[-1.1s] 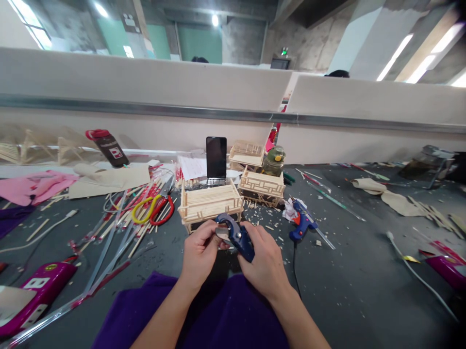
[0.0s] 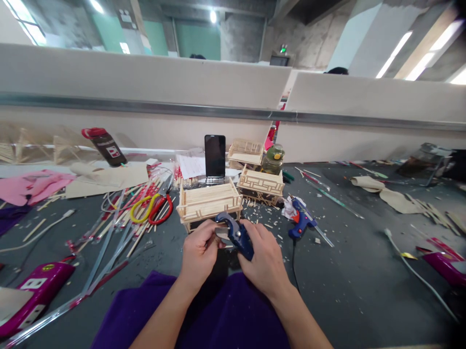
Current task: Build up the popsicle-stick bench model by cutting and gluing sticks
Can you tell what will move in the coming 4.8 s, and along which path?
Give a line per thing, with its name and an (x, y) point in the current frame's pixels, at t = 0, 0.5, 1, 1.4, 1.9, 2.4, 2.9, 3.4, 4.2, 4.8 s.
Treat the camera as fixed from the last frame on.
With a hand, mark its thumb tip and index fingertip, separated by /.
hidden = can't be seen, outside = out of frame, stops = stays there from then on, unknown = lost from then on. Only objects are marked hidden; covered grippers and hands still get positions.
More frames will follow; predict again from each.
dark blue cutting pliers: (237, 235) (241, 232) (260, 225) (239, 236) (240, 236) (239, 238) (240, 238) (249, 231) (249, 241) (276, 252)
thin wooden stick: (221, 230) (226, 229) (221, 220) (220, 228) (221, 228) (221, 228) (222, 229) (229, 229) (166, 215) (154, 214)
left hand: (220, 232)/(226, 243) (226, 230)/(230, 233) (222, 223)/(223, 218) (226, 227)/(229, 232) (228, 229)/(229, 238) (227, 231)/(228, 241) (226, 231)/(228, 242) (229, 229)/(231, 230) (166, 221)/(168, 218) (156, 221)/(160, 216)
right hand: (246, 251)/(238, 223) (247, 244)/(242, 232) (256, 232)/(261, 213) (244, 247)/(240, 225) (245, 249)/(240, 224) (244, 249)/(240, 228) (243, 251)/(238, 228) (249, 242)/(246, 227) (250, 245)/(257, 234) (235, 241)/(233, 247)

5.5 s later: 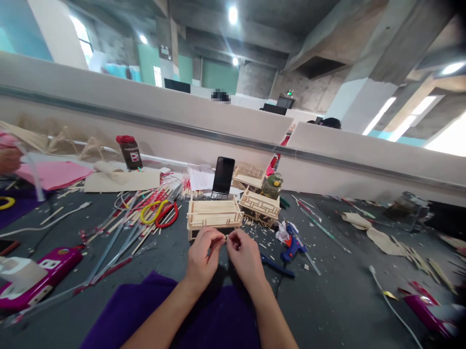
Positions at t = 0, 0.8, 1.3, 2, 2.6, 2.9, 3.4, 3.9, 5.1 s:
thin wooden stick: (222, 238) (227, 233) (228, 235) (177, 216) (210, 231) (213, 228) (215, 228) (219, 230) (227, 240)
short wooden stick piece: (226, 238) (231, 232) (234, 235) (201, 271) (208, 276) stops
short wooden stick piece: hidden hidden hidden hidden hidden hidden (252, 244) (237, 248) (232, 243)
left hand: (221, 240)/(224, 238) (228, 239)/(231, 238) (230, 238)/(230, 235) (180, 219)/(179, 211) (210, 236)/(211, 229) (213, 234)/(215, 226) (216, 234)/(218, 227) (219, 235)/(224, 229) (232, 243)/(229, 244)
right hand: (230, 242)/(226, 241) (229, 235)/(228, 232) (236, 232)/(235, 229) (200, 275)/(198, 271) (262, 240)/(258, 242) (257, 248)/(254, 248) (259, 240)/(256, 244) (247, 245)/(248, 248) (235, 241)/(233, 240)

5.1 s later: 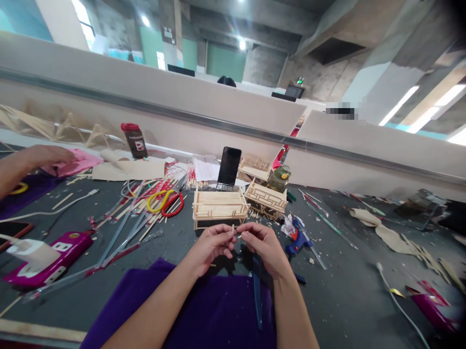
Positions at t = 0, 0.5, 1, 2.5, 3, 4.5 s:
right hand: (241, 233)/(239, 231) (236, 233)/(236, 228) (239, 228)/(242, 231) stops

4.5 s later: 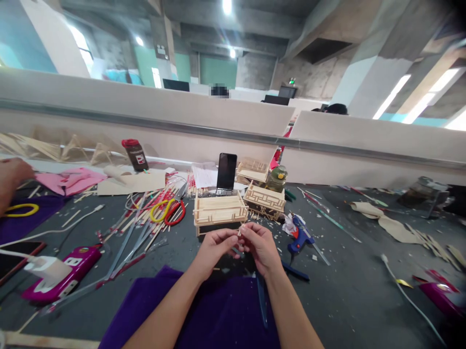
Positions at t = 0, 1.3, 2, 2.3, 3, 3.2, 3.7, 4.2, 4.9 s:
dark blue cutting pliers: (258, 273) (258, 273) (258, 273) (258, 273) (258, 273) (255, 261) (254, 258) (240, 243) (246, 248)
thin wooden stick: (238, 234) (237, 229) (235, 234) (236, 231) (234, 227) (234, 226) (231, 225) (244, 239) (236, 231)
short wooden stick piece: (240, 232) (238, 228) (237, 235) (238, 230) (236, 226) (236, 225) (233, 224) (245, 238) (237, 231)
left hand: (240, 238)/(244, 237) (238, 236)/(236, 228) (239, 237)/(234, 229) (240, 234)/(240, 237) (234, 231)/(235, 235) (234, 231)/(235, 234) (230, 229)/(232, 231) (244, 242)/(246, 242) (235, 234)/(238, 237)
right hand: (240, 228)/(241, 233) (236, 230)/(237, 235) (238, 226)/(239, 235) (241, 226)/(241, 234) (257, 278)/(265, 248) (259, 272)/(266, 246) (260, 261)/(264, 244) (245, 255)/(256, 228) (263, 269)/(270, 237)

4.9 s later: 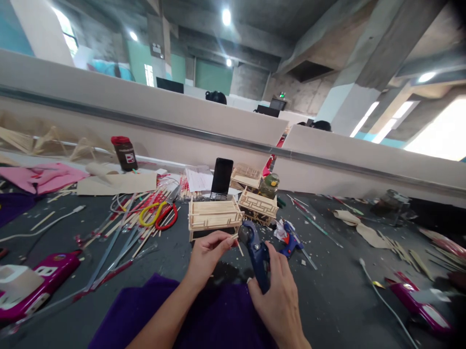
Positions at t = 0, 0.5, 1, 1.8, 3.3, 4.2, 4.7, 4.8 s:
dark blue cutting pliers: (255, 252) (260, 262) (262, 263) (261, 263) (265, 259) (263, 265) (273, 256) (280, 252)
thin wooden stick: (235, 237) (238, 248) (240, 251) (240, 252) (242, 249) (243, 254) (244, 247) (245, 247)
short wooden stick piece: (236, 237) (239, 248) (240, 251) (241, 252) (243, 249) (243, 254) (245, 248) (246, 248)
left hand: (235, 239)/(237, 242) (240, 250)/(242, 254) (241, 255)/(243, 261) (241, 254)/(244, 259) (243, 249)/(242, 259) (244, 253)/(243, 263) (245, 249)/(243, 258) (244, 249)/(243, 256)
right hand: (259, 275)/(267, 243) (267, 290)/(263, 248) (264, 289)/(261, 257) (263, 290)/(260, 255) (262, 282)/(263, 252) (256, 289)/(252, 262) (262, 273)/(259, 259) (267, 268)/(269, 249)

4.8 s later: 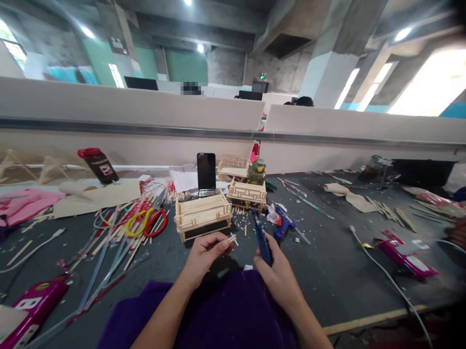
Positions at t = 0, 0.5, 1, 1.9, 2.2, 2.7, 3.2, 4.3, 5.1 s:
dark blue cutting pliers: (261, 238) (252, 240) (248, 248) (241, 250) (241, 250) (262, 234) (242, 245) stops
right hand: (257, 254)/(258, 236) (249, 246)/(259, 233) (252, 268)/(246, 238) (245, 266)/(240, 244) (243, 264)/(237, 253) (257, 242)/(262, 229) (244, 257)/(240, 235) (245, 258)/(239, 241) (240, 258)/(236, 252)

